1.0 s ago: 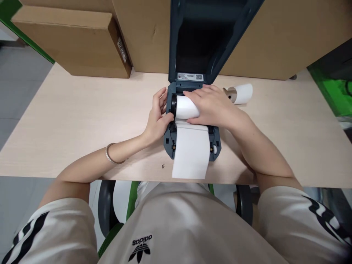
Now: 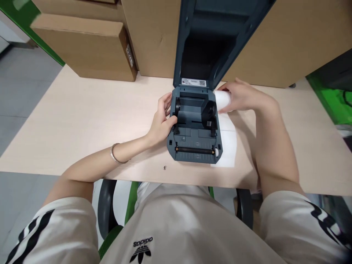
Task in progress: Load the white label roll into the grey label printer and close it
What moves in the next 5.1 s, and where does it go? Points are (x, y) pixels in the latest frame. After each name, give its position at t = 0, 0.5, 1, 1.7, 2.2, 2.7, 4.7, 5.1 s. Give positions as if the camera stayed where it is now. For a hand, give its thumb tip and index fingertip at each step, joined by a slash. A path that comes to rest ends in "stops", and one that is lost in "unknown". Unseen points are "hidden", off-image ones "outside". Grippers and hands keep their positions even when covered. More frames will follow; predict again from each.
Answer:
small white paper roll: (242, 100) (243, 99) (236, 94) (191, 111) (190, 119) (191, 120) hidden hidden
left hand: (176, 121)/(170, 94) (177, 119)/(171, 94) (177, 119)/(171, 94) (177, 120)/(172, 94) (178, 119)/(172, 92) (178, 120)/(170, 89) (171, 104)/(172, 86) (178, 110)/(177, 87)
right hand: (217, 112)/(215, 98) (240, 106)/(247, 100) (228, 110)/(230, 100) (188, 123)/(192, 120) (204, 147)/(188, 154) (210, 169)/(202, 175) (201, 150)/(183, 102) (203, 152)/(185, 102)

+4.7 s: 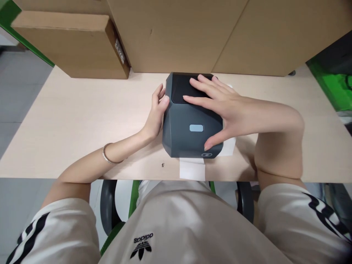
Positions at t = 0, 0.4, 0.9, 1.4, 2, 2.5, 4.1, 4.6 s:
large white label roll: (221, 96) (221, 96) (221, 96) (221, 96) (221, 96) (221, 96) (218, 95) (248, 92)
left hand: (164, 100)/(165, 81) (172, 105)/(171, 83) unknown
right hand: (198, 146)/(177, 98) (199, 148)/(178, 98) (226, 131)/(213, 76) (226, 48)/(249, 19) (196, 83)/(195, 79) (188, 115)/(178, 108) (214, 106)/(204, 92) (238, 110)/(237, 89)

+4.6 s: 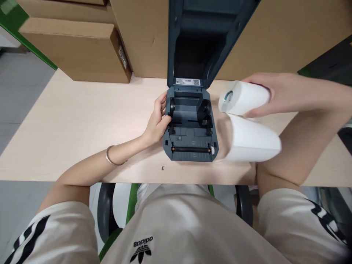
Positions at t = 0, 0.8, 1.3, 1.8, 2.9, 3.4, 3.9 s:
large white label roll: (245, 98) (191, 105) (193, 102) (189, 110) stops
left hand: (170, 121)/(166, 93) (170, 121)/(166, 94) (170, 121)/(165, 95) (169, 120)/(166, 95) (163, 111)/(165, 92) (151, 103)/(160, 90) (163, 109)/(162, 87)
right hand: (236, 115)/(234, 95) (190, 117)/(180, 95) (192, 114)/(185, 92) (187, 122)/(180, 103) (244, 52)/(236, 32) unknown

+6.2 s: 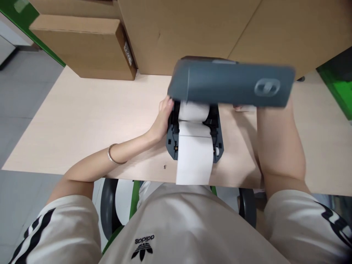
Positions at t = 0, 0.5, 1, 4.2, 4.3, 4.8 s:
large white label roll: (194, 111) (194, 111) (193, 109) (227, 106) stops
small white paper roll: (245, 109) (245, 109) (245, 109) (262, 88) (231, 88) (185, 105)
right hand: (220, 89)/(234, 95) (236, 49)/(222, 67) (187, 121)/(186, 104) (242, 97)/(247, 74) (223, 100)/(228, 74) (192, 119)/(180, 89)

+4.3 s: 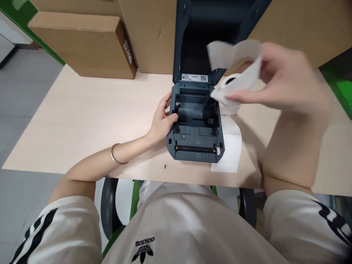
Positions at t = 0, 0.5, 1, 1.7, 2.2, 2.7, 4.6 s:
small white paper roll: (234, 87) (187, 104) (196, 117) (193, 118) (193, 118) (193, 118) hidden
left hand: (176, 119)/(173, 92) (180, 116)/(175, 92) (176, 116)/(173, 92) (177, 119)/(175, 92) (181, 120)/(175, 90) (183, 118)/(174, 91) (174, 94)/(174, 86)
right hand: (225, 99)/(230, 73) (193, 119)/(181, 87) (205, 127)/(191, 110) (209, 148)/(206, 151) (206, 162)/(193, 157) (211, 193)/(194, 177) (216, 154)/(189, 97)

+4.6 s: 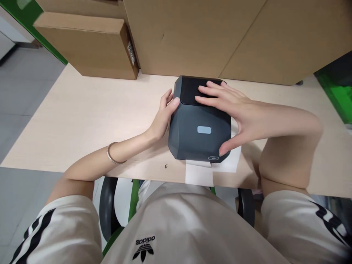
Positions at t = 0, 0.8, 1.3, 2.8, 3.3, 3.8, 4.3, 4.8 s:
small white paper roll: hidden hidden (193, 118) hidden (256, 94) (249, 109) (247, 113) (247, 113)
left hand: (176, 95)/(175, 88) (183, 104)/(180, 88) (183, 110)/(176, 89) (177, 118)/(172, 88) stops
right hand: (216, 155)/(190, 99) (231, 144)/(210, 95) (222, 91)/(210, 83) unknown

